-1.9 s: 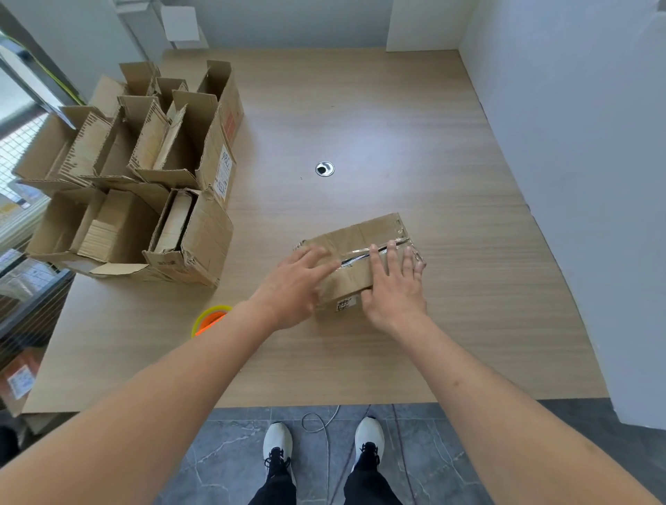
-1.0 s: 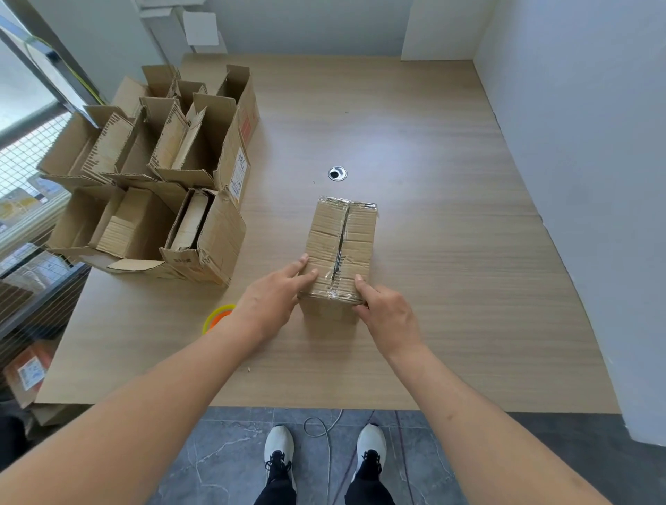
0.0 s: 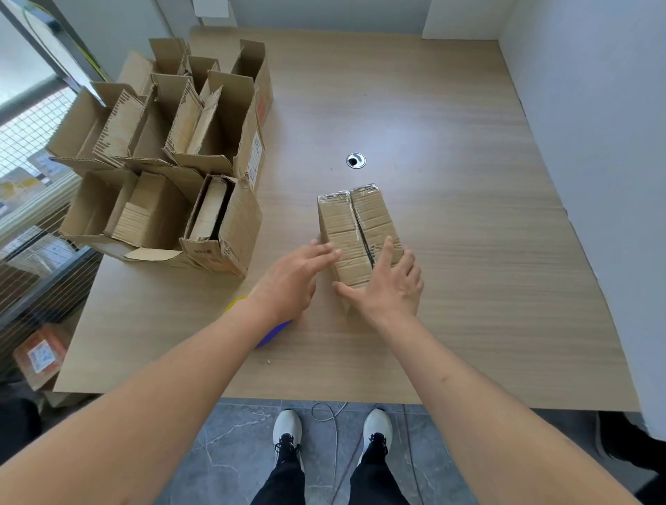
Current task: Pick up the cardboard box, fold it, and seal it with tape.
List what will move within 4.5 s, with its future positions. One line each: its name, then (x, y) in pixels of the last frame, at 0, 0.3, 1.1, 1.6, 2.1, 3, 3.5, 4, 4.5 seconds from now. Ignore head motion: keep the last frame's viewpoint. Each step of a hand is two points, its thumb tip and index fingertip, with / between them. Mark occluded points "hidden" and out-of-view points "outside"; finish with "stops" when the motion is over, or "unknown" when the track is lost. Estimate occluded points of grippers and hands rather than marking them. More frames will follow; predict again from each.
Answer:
large taped cardboard box: (359, 237) (362, 243) (519, 269) (635, 292) (595, 222) (539, 136) (527, 127) (527, 134) (527, 134)
left hand: (302, 283)/(334, 253) (307, 265)/(322, 227) (450, 290)/(459, 240) (620, 329)/(612, 273) (585, 212)/(578, 180) (527, 125)/(522, 108) (509, 133)/(503, 120) (508, 134)/(499, 117) (420, 213)/(408, 184)
right hand: (334, 284)/(394, 240) (331, 283)/(389, 239) (515, 339)/(601, 278) outside (627, 246)/outside (544, 136)/(574, 124) (529, 127)/(558, 115) (535, 127)/(533, 111) (448, 210)/(442, 181)

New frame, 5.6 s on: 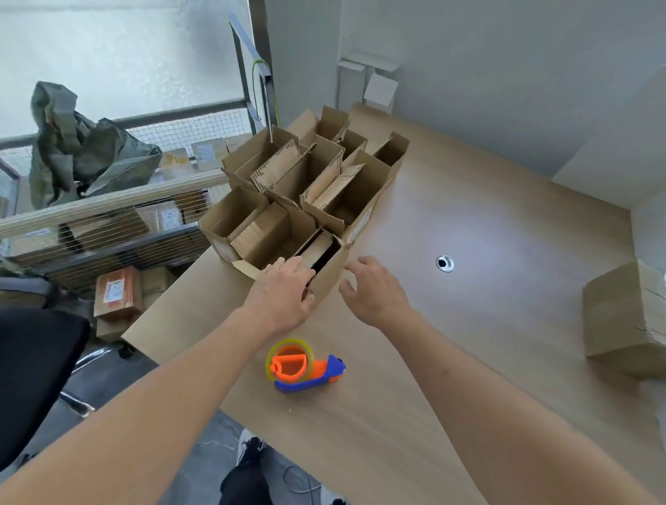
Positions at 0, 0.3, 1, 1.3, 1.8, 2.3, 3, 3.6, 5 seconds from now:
small narrow cardboard box: (323, 262) (325, 268) (346, 293) (349, 294) (355, 297) (364, 304) (392, 329) (386, 331) (396, 332)
tall open cardboard box: (352, 195) (352, 195) (352, 195) (352, 195) (363, 218) (368, 213) stops
left hand: (314, 297)/(311, 271) (300, 306)/(302, 294) (302, 295)/(320, 289) (318, 298)/(322, 298) (321, 303)/(339, 297) (328, 305)/(347, 295) (375, 315)/(381, 305) (365, 323)/(370, 288) (378, 331)/(381, 319)
right hand: (346, 280)/(347, 268) (340, 273)/(329, 247) (361, 302)/(352, 296) (379, 280)/(375, 266) (375, 253)/(375, 247) (382, 249)/(395, 226) (439, 338)/(434, 314) (418, 332)/(429, 321) (393, 339)/(408, 318)

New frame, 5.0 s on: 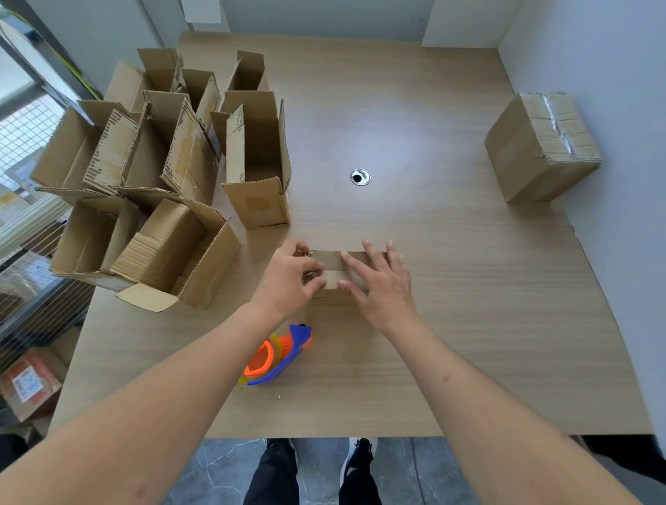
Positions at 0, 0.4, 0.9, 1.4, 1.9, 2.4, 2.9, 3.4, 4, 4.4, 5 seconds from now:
small narrow cardboard box: (341, 271) (333, 281) (327, 287) (307, 311) (330, 310) (330, 310) (330, 310) (330, 310) (330, 310) (330, 307) (323, 303)
blue and orange tape dispenser: (274, 356) (274, 356) (267, 348) (269, 298) (288, 292) (290, 293) (289, 290) (296, 292) (296, 294) (296, 292) (252, 304)
left hand: (322, 281)/(321, 268) (293, 317)/(278, 279) (264, 382)/(264, 322) (264, 333)/(257, 265) (274, 323)/(284, 254) (294, 308)/(314, 269) (292, 299)/(314, 263) (298, 303)/(324, 267) (300, 304)/(325, 269) (299, 304)/(326, 269) (261, 289)/(280, 261)
right hand: (341, 280)/(346, 252) (338, 280)/(340, 255) (336, 283)/(336, 258) (338, 302)/(319, 276) (337, 295)/(328, 290) (337, 283)/(332, 285) (398, 270)/(396, 277) (397, 283)/(394, 289) (370, 289)/(368, 294) (366, 273)/(364, 284) (364, 283)/(369, 280)

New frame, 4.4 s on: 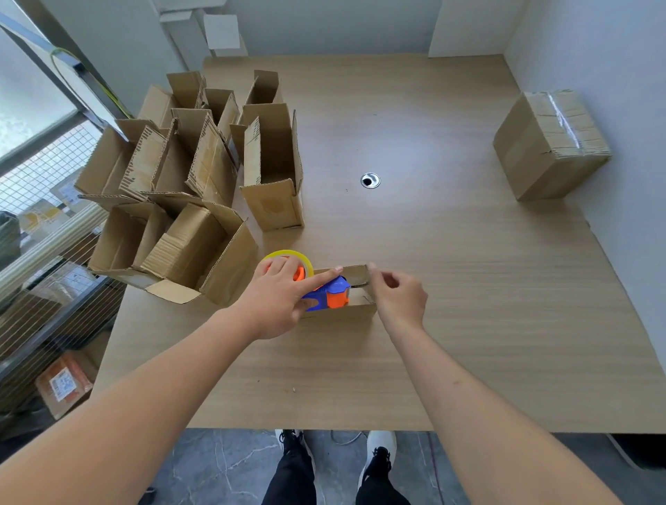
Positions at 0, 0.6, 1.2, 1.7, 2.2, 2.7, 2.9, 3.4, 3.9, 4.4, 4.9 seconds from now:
small narrow cardboard box: (338, 292) (332, 291) (323, 294) (326, 292) (326, 292) (330, 293) (332, 293) (336, 293) (313, 284) (321, 277) (321, 277)
blue and orange tape dispenser: (308, 284) (260, 296) (240, 323) (239, 331) (229, 325) (245, 325) (244, 328) (207, 339) (228, 308) (248, 310) (263, 327)
left hand: (311, 295)/(335, 259) (275, 278)/(292, 253) (253, 306)/(272, 288) (252, 316)/(270, 300) (244, 306)/(262, 289) (265, 301)/(272, 301) (267, 305)/(271, 310) (230, 319)/(242, 302) (239, 319)/(237, 263) (257, 320)/(257, 256) (277, 315)/(295, 281)
right hand: (375, 266)/(373, 277) (373, 276)/(378, 274) (368, 271)/(375, 271) (302, 293)/(345, 251) (295, 296)/(344, 252) (292, 301)/(342, 254) (293, 303)/(342, 255) (293, 308)/(338, 257) (302, 337)/(299, 265) (309, 286)/(302, 273) (321, 295)/(315, 297)

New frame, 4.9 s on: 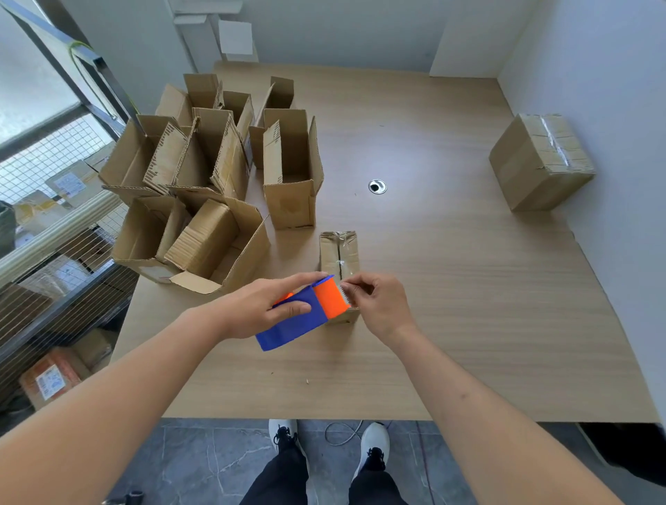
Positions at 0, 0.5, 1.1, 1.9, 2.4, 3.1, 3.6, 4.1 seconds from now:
blue and orange tape dispenser: (302, 312) (282, 316) (289, 313) (299, 318) (277, 330) (281, 329) (271, 300) (267, 287)
left hand: (309, 304)/(326, 272) (293, 305)/(311, 284) (301, 299)/(320, 282) (308, 305)/(325, 286) (279, 316)/(295, 296) (291, 308)/(297, 301) (271, 286)/(278, 263) (266, 283)/(272, 248)
right hand: (345, 288)/(340, 289) (376, 302)/(374, 306) (365, 294)/(365, 277) (354, 311)/(339, 288) (363, 311)/(340, 294) (332, 323)/(338, 297) (345, 319)/(340, 288) (356, 305)/(336, 284)

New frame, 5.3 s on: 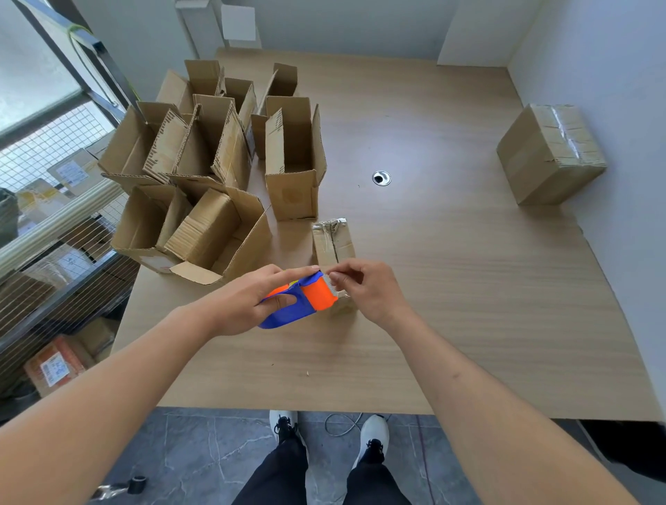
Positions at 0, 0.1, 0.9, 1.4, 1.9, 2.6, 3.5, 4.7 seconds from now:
blue and orange tape dispenser: (298, 299) (298, 302) (289, 310) (294, 309) (296, 307) (277, 318) (279, 321) (285, 333)
left hand: (292, 295)/(314, 264) (296, 294)/(317, 264) (293, 291)/(312, 271) (298, 291)/(315, 272) (301, 290)/(318, 271) (283, 300)/(301, 280) (289, 295)/(294, 291) (304, 284)/(309, 261)
right hand: (337, 278)/(332, 275) (340, 281)/(336, 283) (378, 286)/(373, 291) (369, 287)/(363, 283) (356, 300)/(358, 294) (351, 284)/(360, 298) (367, 299)/(358, 302) (329, 322)/(347, 287)

